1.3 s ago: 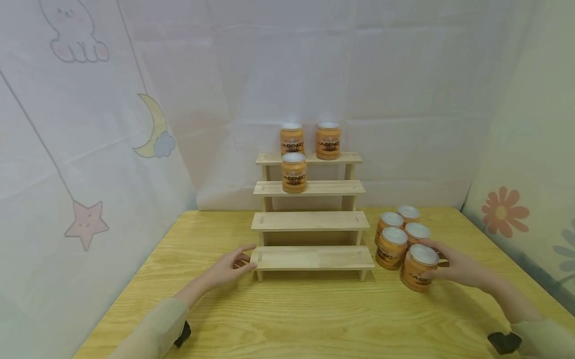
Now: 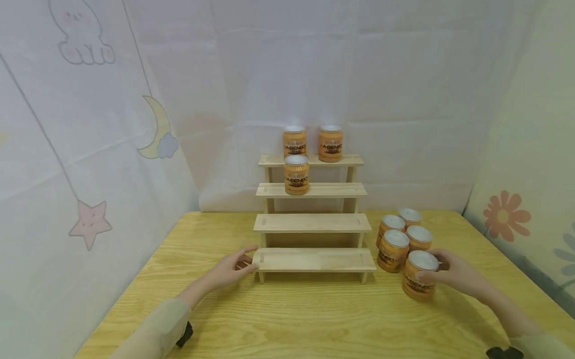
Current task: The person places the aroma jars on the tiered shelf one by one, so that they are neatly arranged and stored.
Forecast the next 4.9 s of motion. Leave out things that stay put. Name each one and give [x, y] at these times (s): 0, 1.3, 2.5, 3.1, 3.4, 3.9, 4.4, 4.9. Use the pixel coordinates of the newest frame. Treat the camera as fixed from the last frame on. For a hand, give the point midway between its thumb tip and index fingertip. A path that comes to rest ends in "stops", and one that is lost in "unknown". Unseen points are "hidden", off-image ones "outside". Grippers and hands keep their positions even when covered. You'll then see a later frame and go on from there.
orange aroma jar with silver lid: [420, 274] [396, 216] [347, 178] [340, 176] [338, 176] stops
right hand: [414, 262] [390, 205] [338, 164] [333, 165] [330, 167] stops

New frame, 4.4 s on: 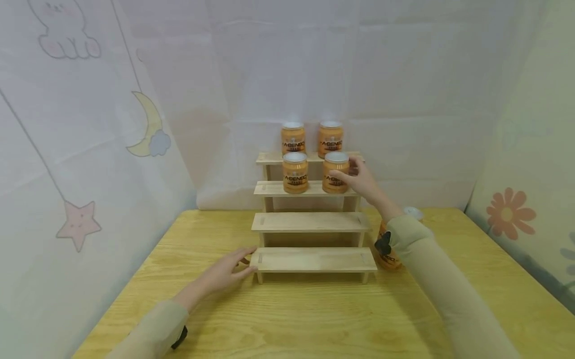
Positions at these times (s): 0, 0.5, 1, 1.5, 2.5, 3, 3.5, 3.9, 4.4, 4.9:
orange aroma jar with silver lid: [389, 253] [389, 253] [389, 253] [389, 253] [393, 250] [393, 256] [393, 258] [394, 260] [394, 260] [396, 264]
right hand: [330, 165] [328, 164] [345, 173] [368, 193] [383, 234] [384, 241] [381, 242] [382, 245] [386, 248] [387, 253]

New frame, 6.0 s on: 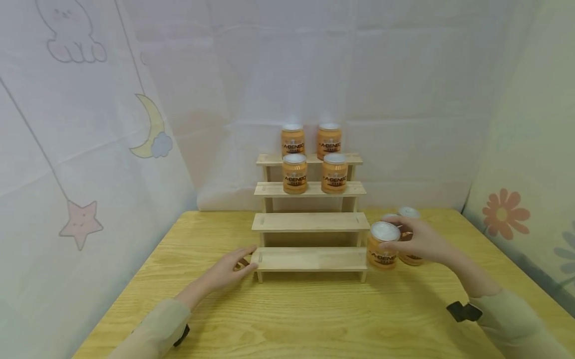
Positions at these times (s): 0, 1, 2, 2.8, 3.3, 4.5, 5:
orange aroma jar with silver lid: [383, 245] [318, 212] [297, 210] stops
right hand: [375, 232] [309, 197] [288, 196] [289, 197] [289, 196] [366, 205] [399, 218]

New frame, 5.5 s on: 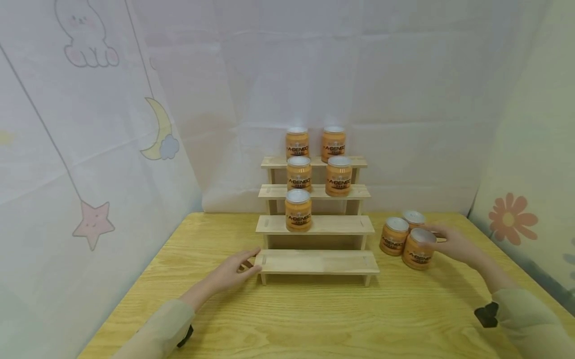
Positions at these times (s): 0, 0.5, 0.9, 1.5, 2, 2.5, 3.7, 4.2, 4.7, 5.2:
orange aroma jar with silver lid: [419, 248] [418, 253] [417, 255] [411, 260] [399, 240] [389, 222] [344, 212] stops
right hand: [414, 235] [407, 240] [409, 245] [403, 248] [393, 226] [380, 207] [337, 198] stops

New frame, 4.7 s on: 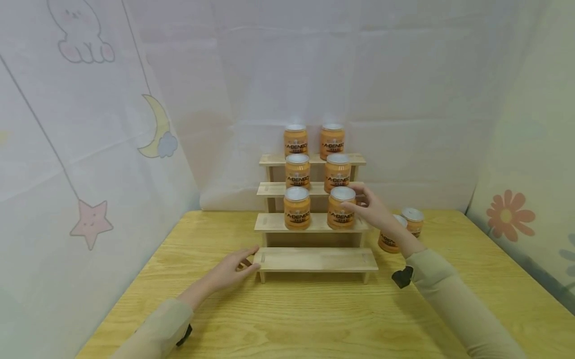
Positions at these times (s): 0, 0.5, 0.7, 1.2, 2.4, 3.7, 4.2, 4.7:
orange aroma jar with silver lid: [392, 236] [392, 236] [392, 236] [392, 236] [393, 239] [395, 251] [393, 261] [392, 262]
right hand: [337, 196] [340, 196] [348, 197] [371, 199] [383, 223] [389, 240] [387, 251] [386, 249]

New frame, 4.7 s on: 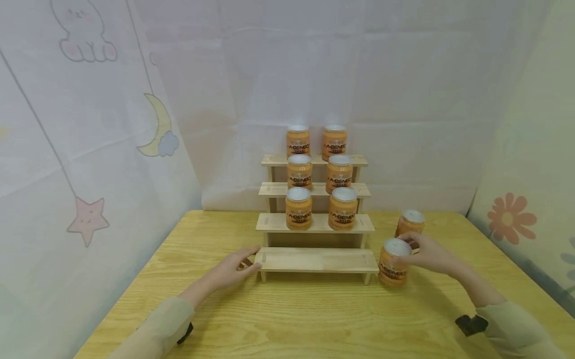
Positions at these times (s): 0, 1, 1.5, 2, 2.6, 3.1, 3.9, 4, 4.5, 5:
orange aroma jar with silver lid: [394, 263] [342, 241] [317, 245] [306, 251] [301, 248] stops
right hand: [388, 250] [335, 228] [308, 231] [297, 239] [294, 238] [294, 236] [331, 233] [340, 229] [380, 213] [404, 211]

